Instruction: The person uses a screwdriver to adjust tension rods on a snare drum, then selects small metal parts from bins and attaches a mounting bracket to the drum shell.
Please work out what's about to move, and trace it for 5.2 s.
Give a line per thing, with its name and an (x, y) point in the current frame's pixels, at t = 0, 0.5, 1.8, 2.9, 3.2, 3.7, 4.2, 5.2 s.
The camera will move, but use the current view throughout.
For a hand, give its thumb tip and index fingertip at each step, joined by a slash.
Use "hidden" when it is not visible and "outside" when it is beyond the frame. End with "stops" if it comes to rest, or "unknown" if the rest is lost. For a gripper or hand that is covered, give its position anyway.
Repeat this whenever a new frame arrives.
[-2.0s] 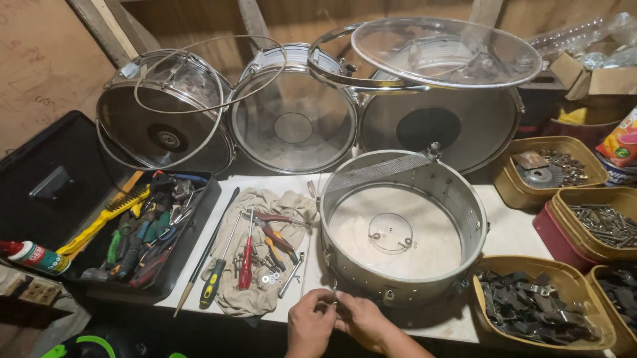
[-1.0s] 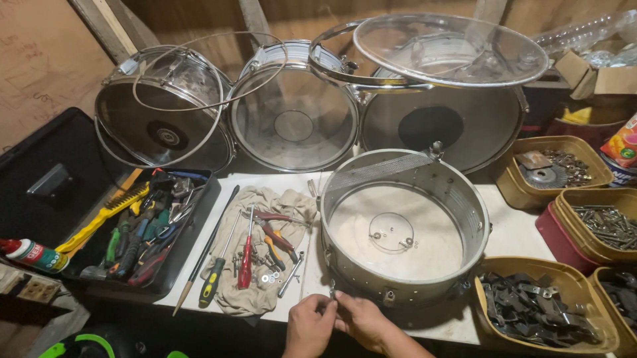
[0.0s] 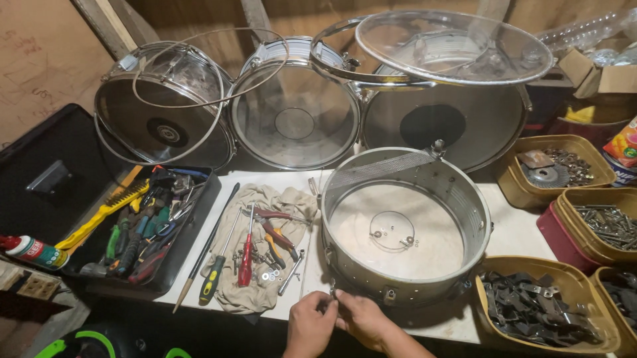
small chrome mounting bracket: (332, 292) (331, 293) (323, 297) (324, 302) (318, 307) (335, 319) (333, 305) (290, 298)
left hand: (334, 302)/(333, 306) (330, 304)/(328, 303) (325, 304)/(325, 308) (325, 310)/(320, 306) (311, 302)/(310, 292) (302, 306)/(301, 306) (271, 293)/(268, 283) (281, 299)/(286, 288)
right hand: (337, 292)/(331, 300) (335, 293)/(328, 299) (332, 307)/(328, 296) (330, 310)/(327, 299) (330, 311)/(324, 302) (346, 320)/(339, 313) (340, 309)/(338, 297) (293, 294)/(291, 295)

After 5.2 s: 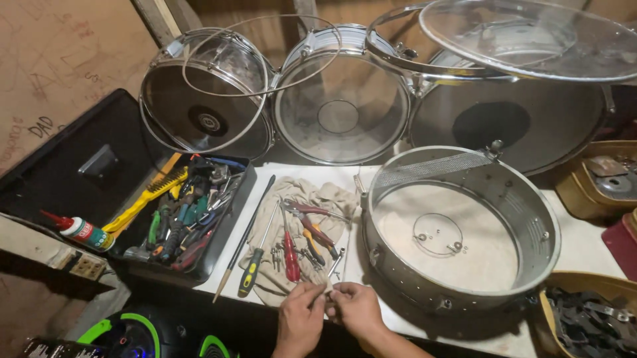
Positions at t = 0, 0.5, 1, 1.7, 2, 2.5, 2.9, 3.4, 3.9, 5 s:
small chrome mounting bracket: (329, 295) (324, 299) (333, 294) (345, 302) (347, 300) (338, 315) (323, 316) (346, 335) (341, 306) (324, 302)
left hand: (322, 296)/(326, 285) (316, 297)/(322, 290) (302, 283)/(299, 275) (334, 296)/(333, 282) (333, 296)/(331, 284) (273, 294)/(270, 290) (307, 316)/(304, 310) (332, 336)/(329, 331) (324, 299)/(321, 284) (315, 303)/(325, 300)
right hand: (331, 291)/(328, 292) (329, 298)/(328, 305) (333, 294)/(330, 293) (354, 308)/(358, 303) (357, 304)/(363, 301) (337, 312)/(336, 311) (333, 318)/(332, 311) (353, 330)/(351, 327) (350, 300)/(346, 296) (327, 292)/(322, 296)

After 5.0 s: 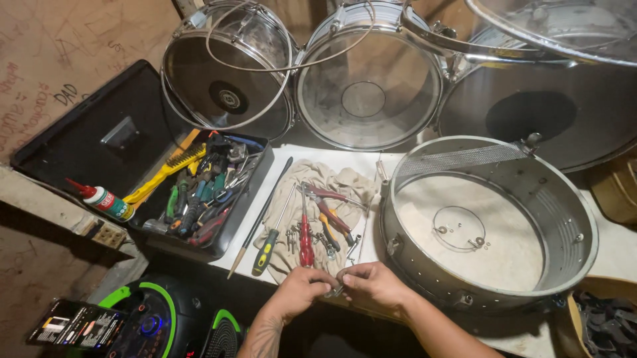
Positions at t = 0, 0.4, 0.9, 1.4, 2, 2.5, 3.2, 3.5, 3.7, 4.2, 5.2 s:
small chrome mounting bracket: (338, 289) (359, 289) (363, 294) (363, 292) (362, 294) (363, 292) (362, 294) (361, 291) (343, 292) (306, 273) (300, 271)
yellow and black screwdriver: (269, 242) (269, 242) (269, 242) (269, 242) (253, 231) (245, 233) stops
left hand: (329, 289)/(339, 287) (329, 261)/(327, 260) (263, 213)/(256, 222) (275, 288)/(271, 287) (250, 246)/(243, 246) (275, 257)/(264, 258) (246, 234)/(239, 230) (263, 279)/(263, 267) (258, 280)/(261, 261) (284, 271)/(285, 259) (281, 269)/(283, 267)
right hand: (342, 279)/(337, 282) (366, 279)/(361, 284) (375, 284)/(371, 281) (374, 284)/(369, 282) (374, 285)/(368, 283) (374, 283)/(369, 281) (374, 285)/(369, 281) (372, 284)/(366, 281) (353, 281)/(349, 279) (300, 257)/(299, 260) (298, 254)/(292, 258)

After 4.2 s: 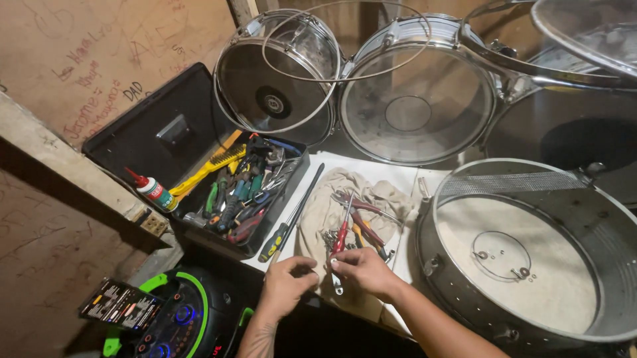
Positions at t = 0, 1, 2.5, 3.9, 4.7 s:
small chrome mounting bracket: (336, 281) (330, 278) (324, 279) stops
left hand: (315, 277)/(316, 265) (312, 275)/(315, 273) (319, 270)/(316, 270) (312, 273)/(314, 270) (317, 280)/(318, 278)
right hand: (332, 265)/(330, 267) (329, 261)/(323, 264) (322, 261)/(318, 267) (319, 264)/(315, 266) (319, 264)/(316, 272)

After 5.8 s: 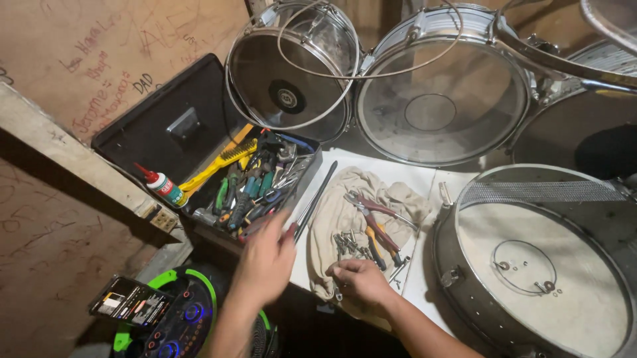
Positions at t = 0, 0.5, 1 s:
red-handled screwdriver: (287, 237) (291, 310) (299, 301)
left hand: (288, 236)/(290, 208) (288, 320)/(292, 308) (294, 310)/(294, 310)

